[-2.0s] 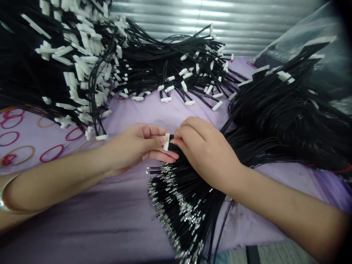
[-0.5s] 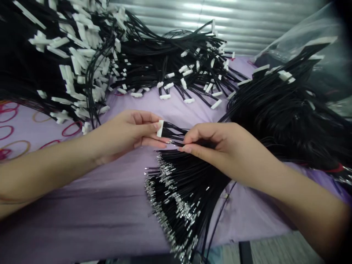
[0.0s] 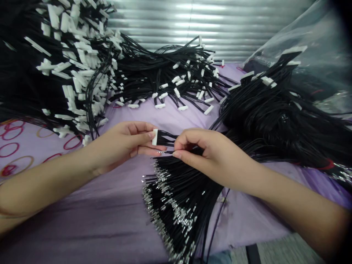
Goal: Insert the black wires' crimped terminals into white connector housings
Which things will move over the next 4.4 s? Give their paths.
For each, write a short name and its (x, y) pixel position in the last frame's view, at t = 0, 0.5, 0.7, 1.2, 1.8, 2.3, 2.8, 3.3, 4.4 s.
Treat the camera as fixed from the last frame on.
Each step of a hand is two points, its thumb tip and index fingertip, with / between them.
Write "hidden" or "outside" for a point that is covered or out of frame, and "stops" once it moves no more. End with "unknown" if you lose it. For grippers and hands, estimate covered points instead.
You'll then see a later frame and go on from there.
white connector housing with black wires: (155, 137) (157, 141) (158, 143) (159, 145) stops
black wire with crimped terminal: (169, 153) (169, 153) (174, 147) (173, 147) (172, 149) (173, 147) (172, 148) (169, 152) (170, 147)
left hand: (160, 136)/(160, 135) (163, 141)/(164, 140) (164, 143)/(167, 143) (166, 145)/(167, 143) (165, 145)/(165, 142) (166, 146)/(167, 143) (164, 146)/(167, 144) stops
right hand: (176, 154)/(177, 157) (178, 152)/(176, 157) (181, 148)/(182, 153) (181, 147)/(179, 152) (180, 151)/(178, 155) (181, 148)/(179, 152) (178, 147)/(178, 151) stops

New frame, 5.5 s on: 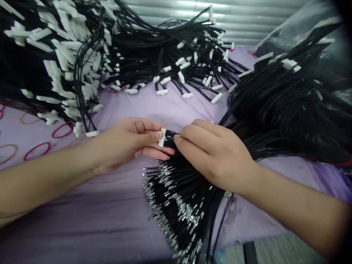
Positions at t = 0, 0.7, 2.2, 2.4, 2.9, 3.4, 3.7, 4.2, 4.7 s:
black wire with crimped terminal: (172, 138) (170, 138) (174, 145) (175, 149) (175, 149) (175, 149) (175, 148) (177, 142) (174, 144)
right hand: (183, 145)/(181, 150) (173, 151)/(177, 157) (180, 147)/(184, 148) (181, 147)/(187, 148) (183, 147)/(185, 149) (181, 148)/(181, 151) (181, 147)/(182, 151) (185, 140)/(185, 146) (185, 147)/(183, 151)

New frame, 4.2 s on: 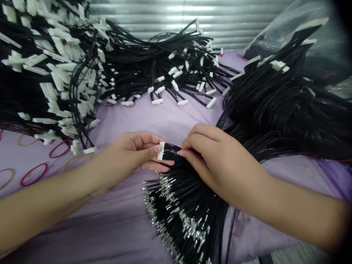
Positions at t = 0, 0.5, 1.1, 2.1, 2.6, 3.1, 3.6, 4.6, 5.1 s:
white connector housing with black wires: (161, 150) (160, 150) (160, 150) (160, 150) (161, 149) (160, 152) (161, 152) (160, 146) (158, 144)
left hand: (169, 150)/(171, 148) (169, 149)/(170, 150) (167, 148)/(169, 150) (167, 148)/(170, 148) (169, 149)/(170, 150) (170, 151)/(170, 152) (169, 151)/(173, 152) (167, 143)/(167, 143) (165, 141)/(165, 141)
right hand: (184, 149)/(184, 155) (184, 156)/(182, 160) (179, 153)/(176, 153) (179, 155)/(181, 159) (176, 154)/(176, 158) (172, 154)/(174, 158) (183, 153)/(180, 155) (182, 154)/(182, 157) (179, 147)/(178, 152)

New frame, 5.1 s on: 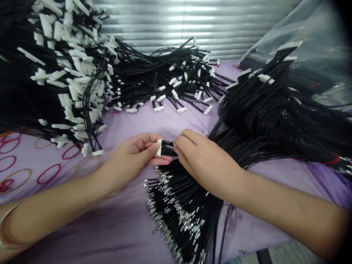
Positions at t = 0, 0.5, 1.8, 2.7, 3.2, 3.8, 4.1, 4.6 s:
left hand: (165, 145)/(165, 145) (166, 144)/(166, 146) (166, 145)/(165, 146) (168, 145)/(169, 148) (168, 148)/(171, 151) (163, 142)/(167, 142) (164, 143)/(167, 142) (165, 145)/(169, 145)
right hand: (177, 151)/(177, 155) (176, 147)/(175, 154) (178, 150)/(176, 152) (175, 150)/(176, 154) (171, 151)/(173, 155) (181, 167)/(180, 172) (182, 159)/(181, 163) (181, 154)/(180, 160)

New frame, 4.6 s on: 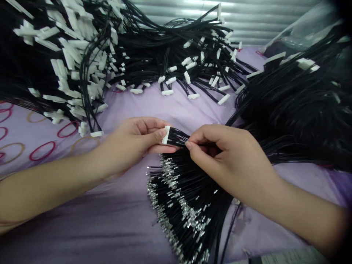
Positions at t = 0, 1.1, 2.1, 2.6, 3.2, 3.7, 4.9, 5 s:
white connector housing with black wires: (166, 135) (165, 134) (166, 134) (164, 137) (172, 134) (176, 134) (179, 134) (176, 137)
black wire with crimped terminal: (182, 143) (178, 140) (178, 139) (174, 141) hidden hidden hidden hidden
left hand: (173, 133)/(177, 133) (173, 131)/(176, 134) (173, 135)/(175, 135) (172, 137)/(172, 138) (179, 135)/(180, 133) (179, 143)/(178, 133) (193, 139)/(185, 132) (195, 143)/(186, 130)
right hand: (191, 145)/(190, 151) (187, 141)/(185, 144) (185, 143)/(184, 143) (181, 144)/(180, 146) (190, 148)/(186, 142) (192, 146)/(194, 149) (192, 139)/(186, 136) (190, 140)/(185, 136)

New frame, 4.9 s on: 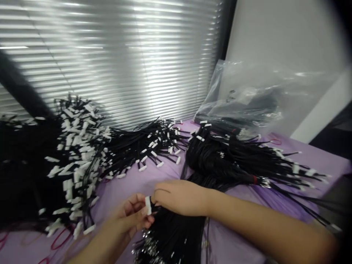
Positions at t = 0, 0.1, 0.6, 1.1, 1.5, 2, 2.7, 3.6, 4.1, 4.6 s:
white connector housing with black wires: (149, 205) (148, 208) (147, 207) (151, 215) (151, 213) (153, 212) (144, 202) (236, 97) (255, 142) hidden
left hand: (154, 207)/(152, 202) (156, 209)/(153, 200) (154, 203)/(155, 196) (153, 219)/(153, 212) (152, 220)/(156, 202) (155, 218)/(156, 204) (148, 206)/(146, 196) (201, 225)/(189, 188) (228, 161)/(216, 142) (210, 146)/(208, 138)
right hand: (157, 206)/(156, 203) (156, 206)/(157, 203) (156, 201)/(157, 206) (156, 213)/(158, 213) (163, 213)/(159, 220) (162, 211)/(161, 218) (185, 166)/(177, 164) (233, 100)/(241, 104) (252, 148)/(264, 151) unknown

